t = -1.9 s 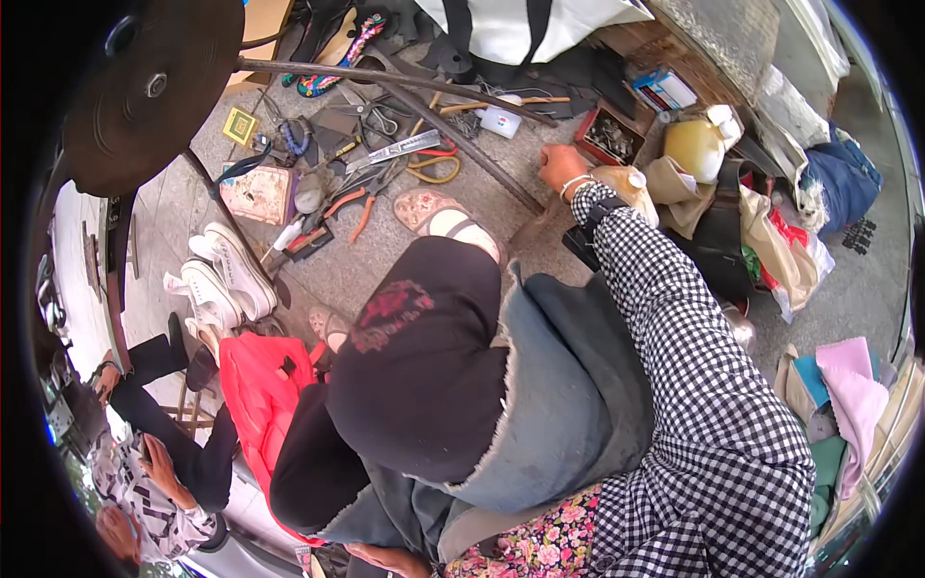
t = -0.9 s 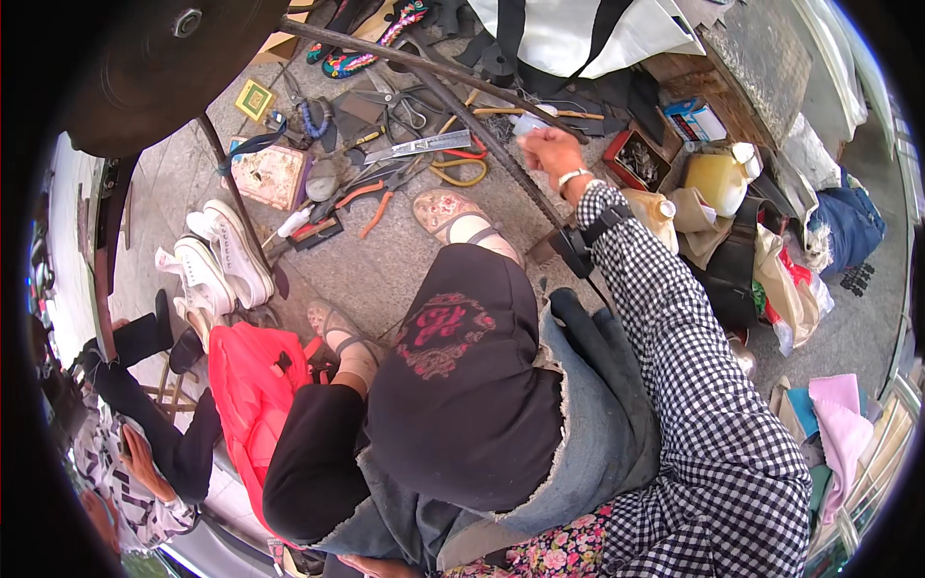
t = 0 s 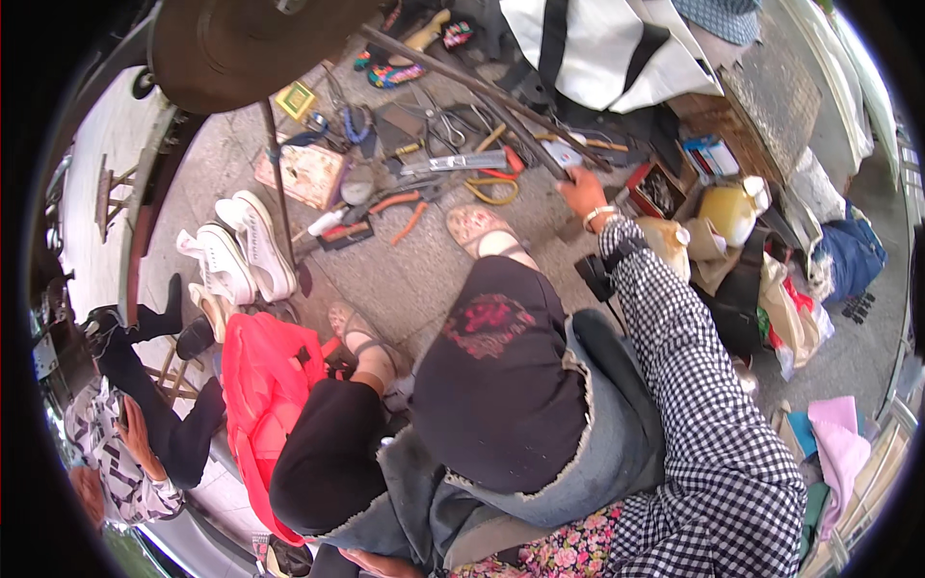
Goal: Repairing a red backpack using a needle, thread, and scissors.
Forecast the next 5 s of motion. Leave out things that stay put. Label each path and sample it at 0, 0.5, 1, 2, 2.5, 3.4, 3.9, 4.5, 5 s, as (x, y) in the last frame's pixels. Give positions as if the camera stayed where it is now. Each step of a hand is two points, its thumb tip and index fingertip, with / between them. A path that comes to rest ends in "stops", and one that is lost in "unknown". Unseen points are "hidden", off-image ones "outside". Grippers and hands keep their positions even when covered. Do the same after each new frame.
red backpack: (269, 390) (269, 390) (269, 390) (269, 390) (294, 381) (221, 577) outside (323, 399) (347, 393)
right hand: (557, 185)/(564, 174) (538, 282)/(537, 276) (381, 354)/(379, 347) (531, 110)/(507, 88) (416, 432)/(389, 427) (287, 504)/(228, 519) unknown

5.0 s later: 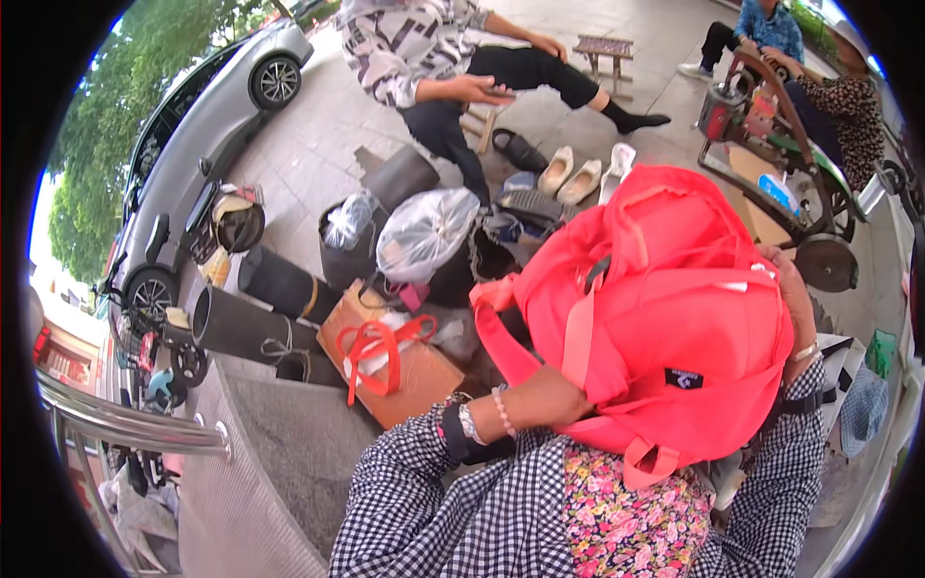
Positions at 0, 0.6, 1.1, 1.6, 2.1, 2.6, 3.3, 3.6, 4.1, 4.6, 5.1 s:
red backpack: (665, 318) (825, 309) (722, 371) (735, 383) (748, 380) (726, 362) (706, 367) (707, 368) (713, 366) (718, 368) (724, 369)
left hand: (592, 403)/(599, 390) (639, 442)/(669, 425) (670, 280)/(690, 239) (739, 274)/(733, 269) (748, 337)/(749, 327) (710, 360)/(730, 327) (685, 353)/(699, 352) (678, 366)/(690, 361) (680, 416)/(691, 414) (690, 412)/(702, 407) (695, 369)/(711, 364)
right hand: (765, 260)/(762, 251) (887, 342)/(896, 279) (775, 323)/(783, 293) (789, 331)/(776, 294) (789, 332)/(799, 321) (742, 353)/(751, 339) (743, 328)/(736, 312) (748, 329)/(746, 315) (768, 331)/(772, 318) (744, 369)/(743, 367) (739, 369)/(738, 363)

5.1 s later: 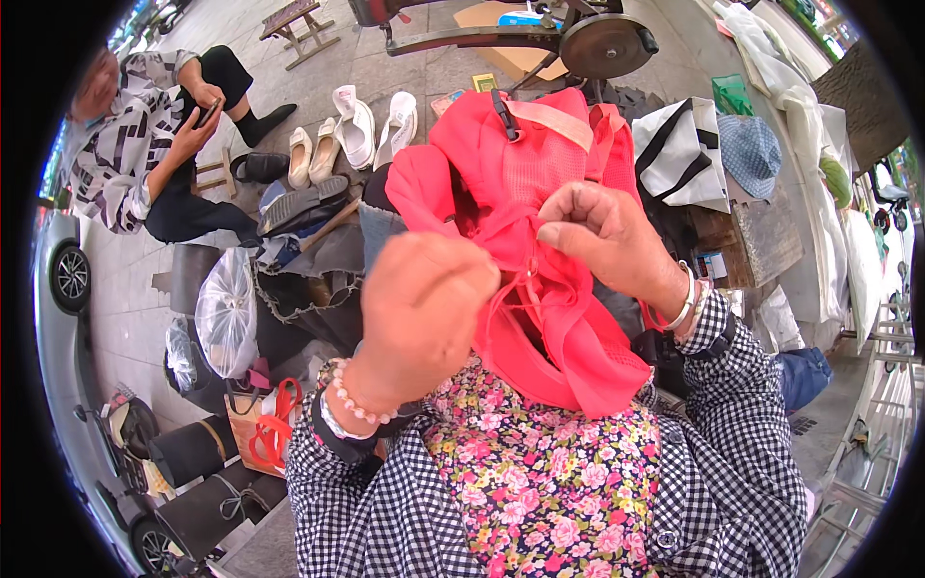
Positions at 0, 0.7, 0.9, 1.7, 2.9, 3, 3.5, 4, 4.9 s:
red backpack: (532, 246) (529, 255) (529, 253) (543, 250) (540, 246) (518, 233) (531, 233) (644, 168) (646, 292)
left hand: (478, 289)/(487, 273) (490, 202)/(499, 207) (491, 203)/(498, 209) (523, 247)/(516, 240) (511, 228)/(502, 217) (563, 308)/(547, 283) (592, 353)/(612, 312) (580, 309)/(578, 309) (251, 510)/(238, 489)
right hand: (548, 236)/(543, 230) (559, 293)/(543, 283) (558, 290)/(544, 281) (585, 240)/(573, 197) (563, 224)/(522, 154) (569, 250)/(537, 165) (597, 191)/(574, 182) (810, 335)/(801, 242) (718, 333)/(697, 311)

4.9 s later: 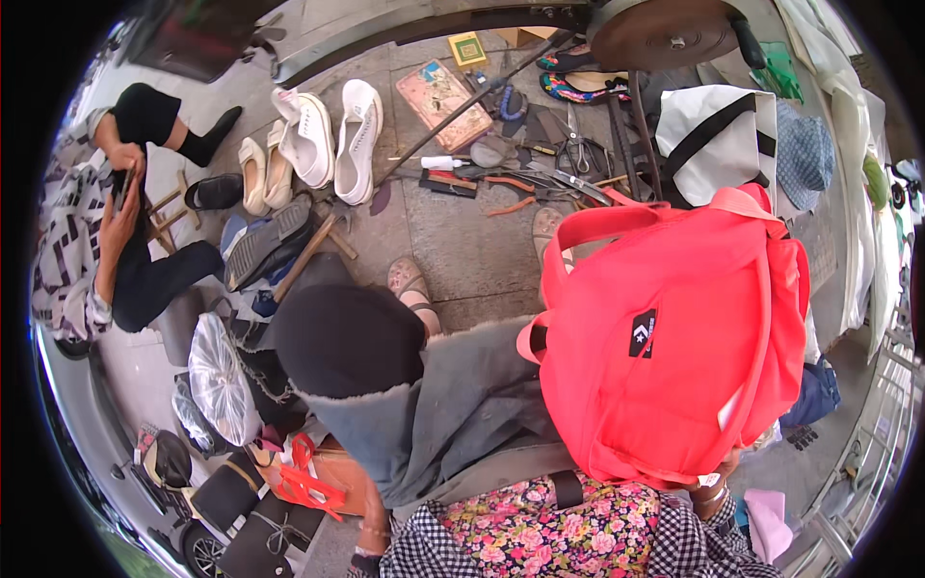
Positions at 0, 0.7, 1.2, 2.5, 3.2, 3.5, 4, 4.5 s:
red backpack: (672, 340) (643, 337) (645, 353) (650, 321) (661, 332) (664, 322) (663, 323) (656, 301)
metal knife: (568, 179) (568, 179) (568, 179) (525, 183) (571, 371) (555, 329) (604, 374) (500, 302)
left hand: (301, 563)/(285, 548) (511, 314)/(514, 311) (563, 215)/(554, 196) (510, 197)/(517, 175) (563, 367)/(564, 315) (561, 329)/(556, 317) (576, 340)/(574, 332) (535, 319)/(539, 291)
right hand: (740, 403)/(724, 369) (716, 430)/(703, 402) (713, 413)/(700, 389) (664, 439)/(664, 428) (660, 320)/(609, 299) (633, 325)/(592, 303) (605, 341)/(589, 327) (597, 342)/(589, 295)

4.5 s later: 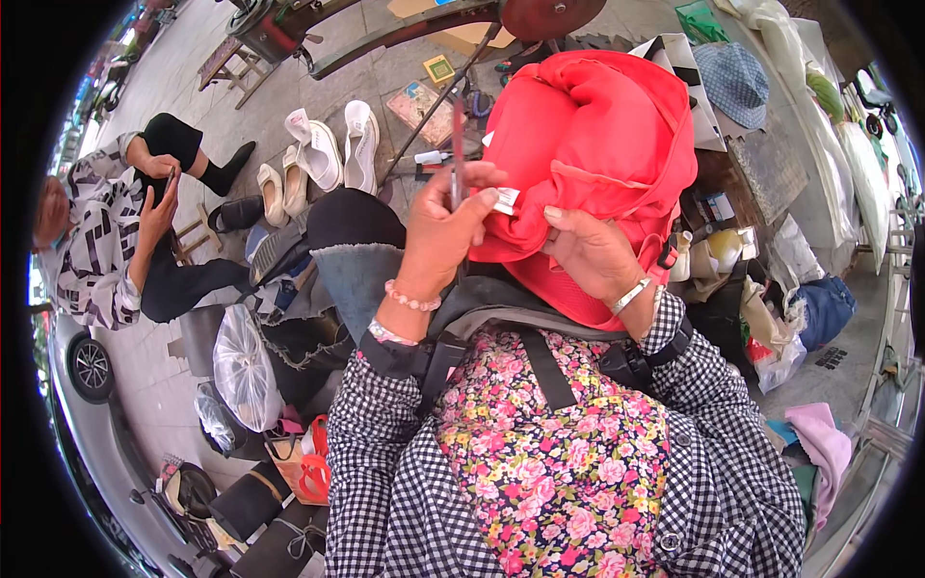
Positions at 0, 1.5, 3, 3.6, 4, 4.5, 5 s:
red backpack: (590, 166) (573, 165) (562, 165) stops
metal knife: (458, 162) (430, 185) (486, 245) (486, 246) (483, 248) (490, 240) (478, 238)
left hand: (497, 196)/(496, 177) (455, 202)/(457, 187) (471, 276)/(482, 220) (473, 276)/(480, 220) (466, 277)/(476, 229) (471, 272)/(480, 221) (481, 250)/(487, 221)
right hand: (553, 209)/(540, 181) (527, 208)/(507, 210) (524, 219)/(512, 205) (522, 223)/(510, 207) (519, 229)/(510, 211) (523, 221)/(514, 199) (523, 222)/(510, 205)

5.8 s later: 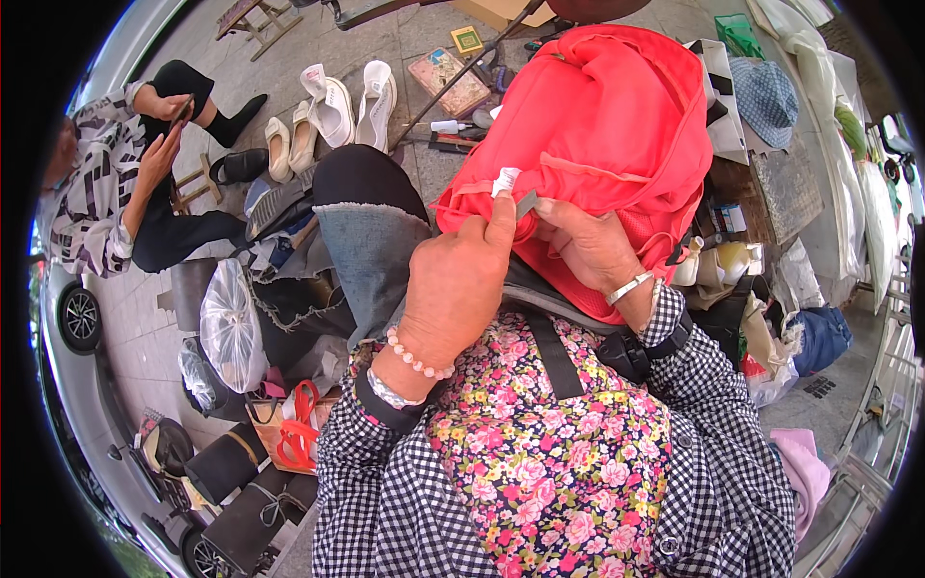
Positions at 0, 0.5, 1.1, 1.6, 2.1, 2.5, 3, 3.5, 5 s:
left hand: (488, 255)/(498, 197) (486, 254)/(498, 202) (494, 239)/(505, 198) (483, 253)/(504, 194) (480, 251)/(505, 191) (480, 250)/(505, 192) (490, 224)/(505, 185) (485, 248)/(508, 191) (494, 248)/(500, 201)

